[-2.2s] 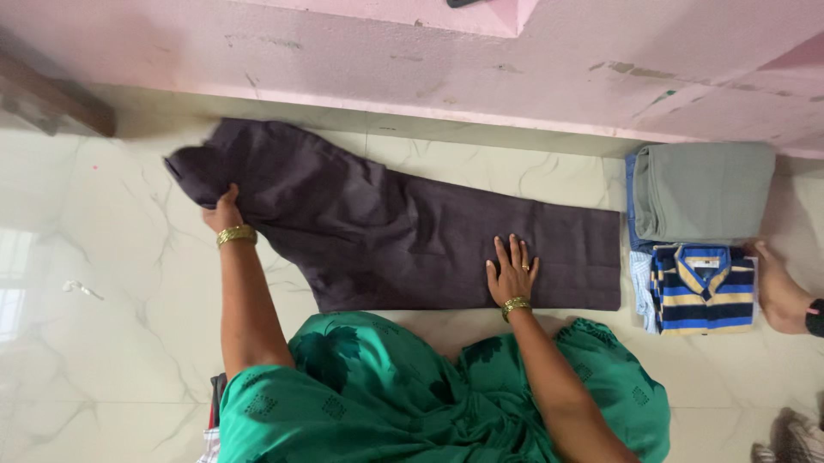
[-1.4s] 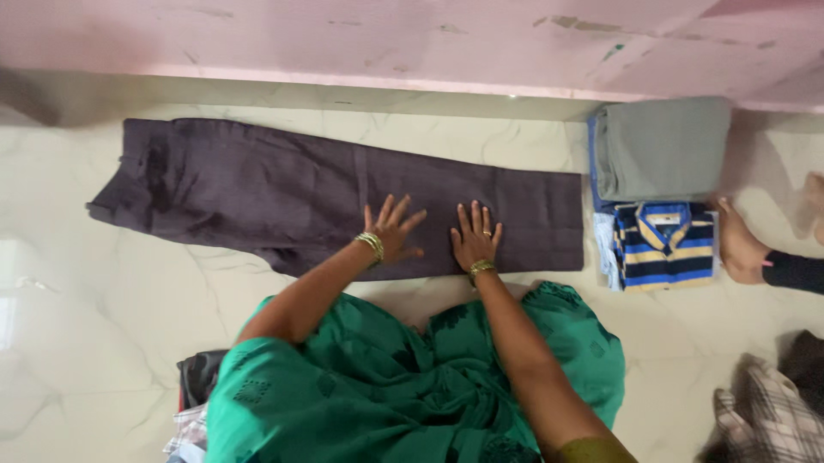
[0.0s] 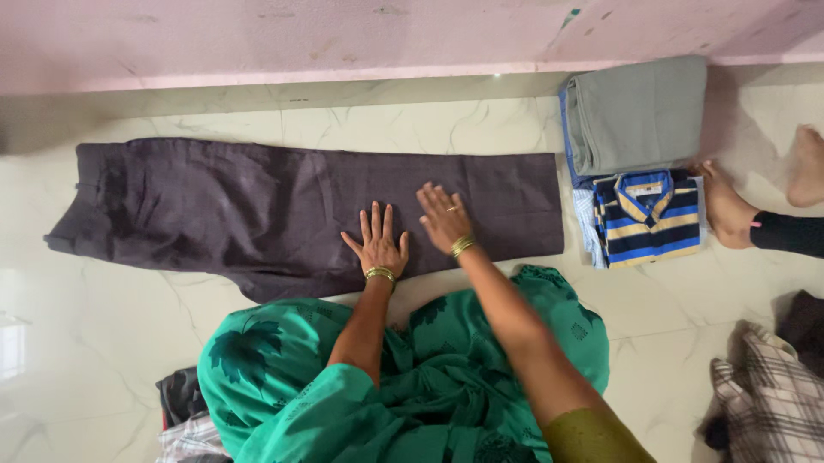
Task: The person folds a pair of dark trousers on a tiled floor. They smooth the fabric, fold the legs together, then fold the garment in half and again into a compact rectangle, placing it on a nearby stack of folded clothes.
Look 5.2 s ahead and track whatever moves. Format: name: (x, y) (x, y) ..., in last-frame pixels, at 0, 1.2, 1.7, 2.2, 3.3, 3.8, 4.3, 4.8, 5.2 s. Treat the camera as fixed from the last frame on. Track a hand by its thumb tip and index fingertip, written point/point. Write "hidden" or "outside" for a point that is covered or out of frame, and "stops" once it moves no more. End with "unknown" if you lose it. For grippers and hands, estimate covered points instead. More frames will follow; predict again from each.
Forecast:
left hand: (404, 237)/(388, 209) (408, 232)/(389, 204) (410, 232)/(392, 203) (409, 231)/(391, 204) (403, 231)/(389, 202) (404, 223)/(390, 197) (401, 223)/(389, 197) (412, 221)/(394, 195) (422, 199)/(419, 170)
right hand: (423, 219)/(423, 193) (491, 174)/(511, 150) (413, 226)/(418, 194) (495, 202)/(521, 183) (394, 234)/(391, 204) (506, 167)/(520, 142) (406, 217)/(415, 188) (456, 199)/(473, 178) (454, 200)/(472, 177)

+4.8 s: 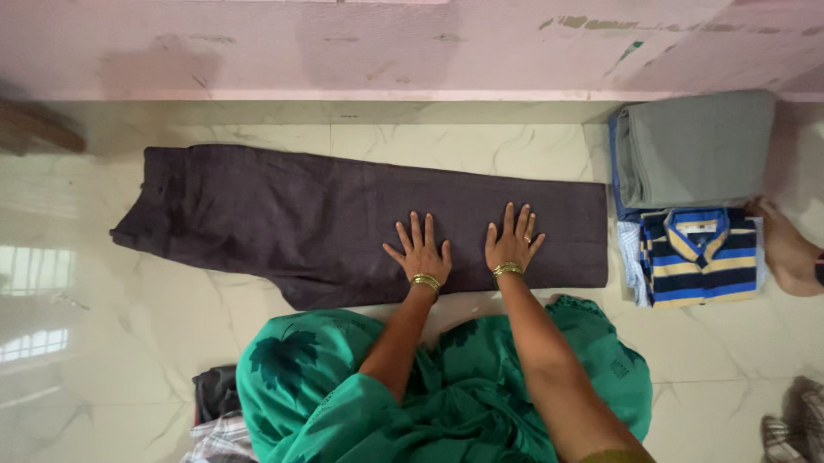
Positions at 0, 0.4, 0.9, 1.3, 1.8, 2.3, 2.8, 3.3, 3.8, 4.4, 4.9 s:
left hand: (446, 245)/(430, 218) (457, 223)/(456, 194) (320, 189)/(294, 164) (454, 250)/(446, 218) (312, 207)/(289, 181) (201, 232)/(150, 239) (184, 246)/(189, 260) (171, 247)/(159, 256) (167, 245)/(148, 264) (272, 218)/(260, 205) (312, 173)/(307, 165)
right hand: (492, 226)/(511, 205) (490, 226)/(510, 204) (489, 228)/(509, 206) (488, 228)/(507, 206) (487, 224)/(507, 202) (489, 220)/(508, 196) (379, 295)/(375, 256) (298, 305)/(289, 289) (312, 319)/(300, 316) (340, 326)/(325, 305) (343, 331)/(330, 308)

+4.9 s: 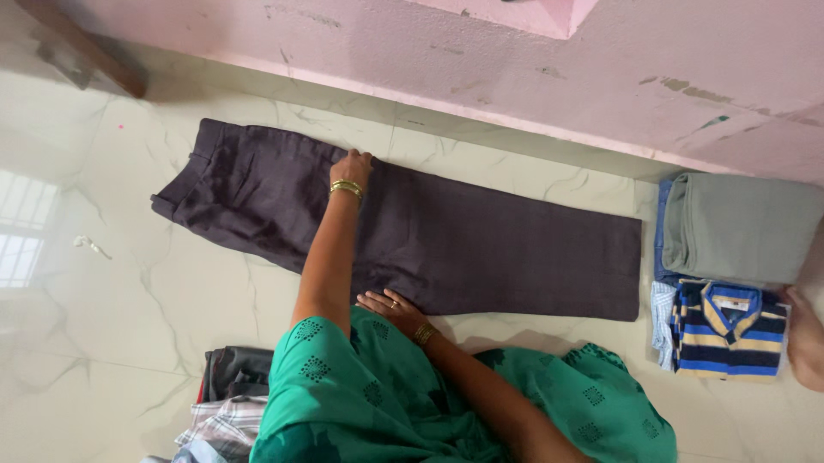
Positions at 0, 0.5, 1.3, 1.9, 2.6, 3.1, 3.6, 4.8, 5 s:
left hand: (372, 167)/(368, 159) (363, 150)/(363, 146) (351, 261)/(352, 229) (271, 188)/(230, 169) (374, 300)/(369, 247) (369, 300)/(370, 248) (377, 292)/(360, 229) (431, 301)/(430, 224) (431, 302)/(429, 224)
right hand: (369, 329)/(360, 303) (371, 330)/(362, 306) (375, 325)/(363, 303) (374, 328)/(361, 305) (377, 279)/(370, 249) (429, 241)/(433, 213) (445, 231)/(455, 202) (601, 253)/(625, 235) (590, 248)/(622, 239)

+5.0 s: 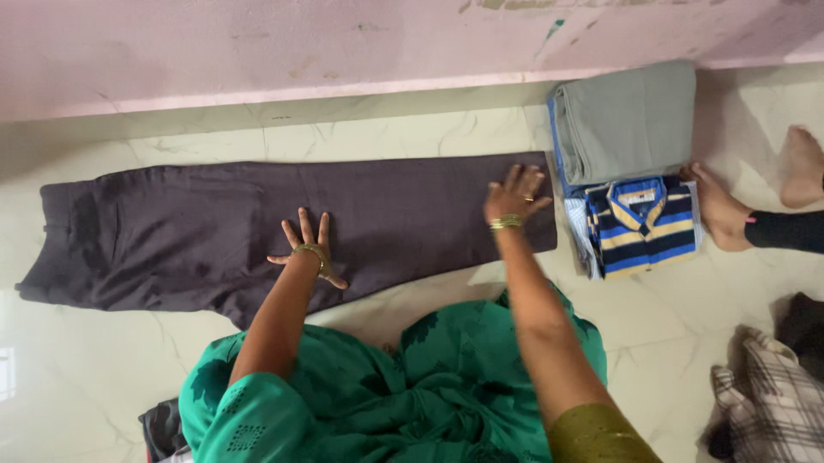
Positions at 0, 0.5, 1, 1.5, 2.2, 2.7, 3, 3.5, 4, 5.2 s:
dark purple trousers: (283, 235) (283, 235) (283, 235) (283, 235) (283, 235) (283, 235) (283, 235) (283, 235) (283, 235) (313, 233)
left hand: (349, 289)/(325, 214) (357, 287)/(331, 212) (356, 286)/(331, 210) (359, 285)/(331, 212) (357, 287)/(329, 211) (362, 288)/(334, 211) (359, 289)/(326, 212) (359, 288)/(325, 212) (359, 288)/(325, 212) (429, 300)/(420, 263)
right hand: (494, 182)/(521, 163) (391, 240)/(394, 213) (515, 214)/(531, 191) (500, 202)/(525, 185) (444, 197)/(458, 167) (351, 247)/(348, 214) (357, 204)/(359, 173) (452, 182)/(467, 152) (502, 183)/(524, 157) (541, 231)/(557, 236)

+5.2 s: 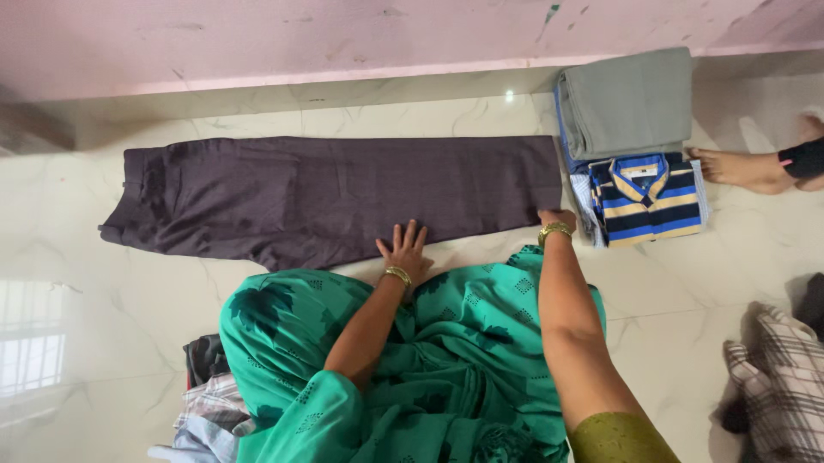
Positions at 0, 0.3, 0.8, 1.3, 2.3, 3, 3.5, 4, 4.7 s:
left hand: (430, 263)/(423, 230) (443, 268)/(443, 235) (440, 269)/(442, 245) (437, 272)/(443, 245) (420, 225)/(398, 203) (442, 266)/(442, 229) (438, 266)/(439, 232) (433, 247)/(424, 220) (440, 252)/(436, 223)
right hand: (535, 203)/(552, 211) (539, 187)/(556, 192) (438, 222)/(431, 204) (421, 225)/(424, 199) (418, 230)/(415, 196) (560, 201)/(553, 215) (448, 211)/(447, 190) (439, 222)/(439, 198) (484, 214)/(501, 203)

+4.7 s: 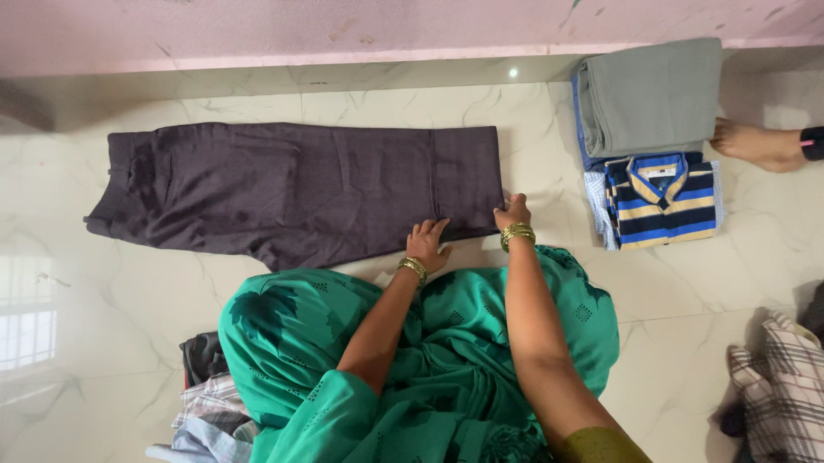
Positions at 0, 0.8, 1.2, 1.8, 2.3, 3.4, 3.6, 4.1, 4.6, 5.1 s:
left hand: (448, 249)/(446, 218) (469, 270)/(465, 233) stops
right hand: (495, 209)/(514, 198) (450, 197)/(453, 173) (437, 173)/(450, 147) (434, 209)/(442, 174) (427, 193)/(441, 162) (457, 204)/(454, 180) (455, 200)/(457, 174) (450, 176)/(458, 149) (452, 169)/(464, 141) (467, 201)/(475, 174)

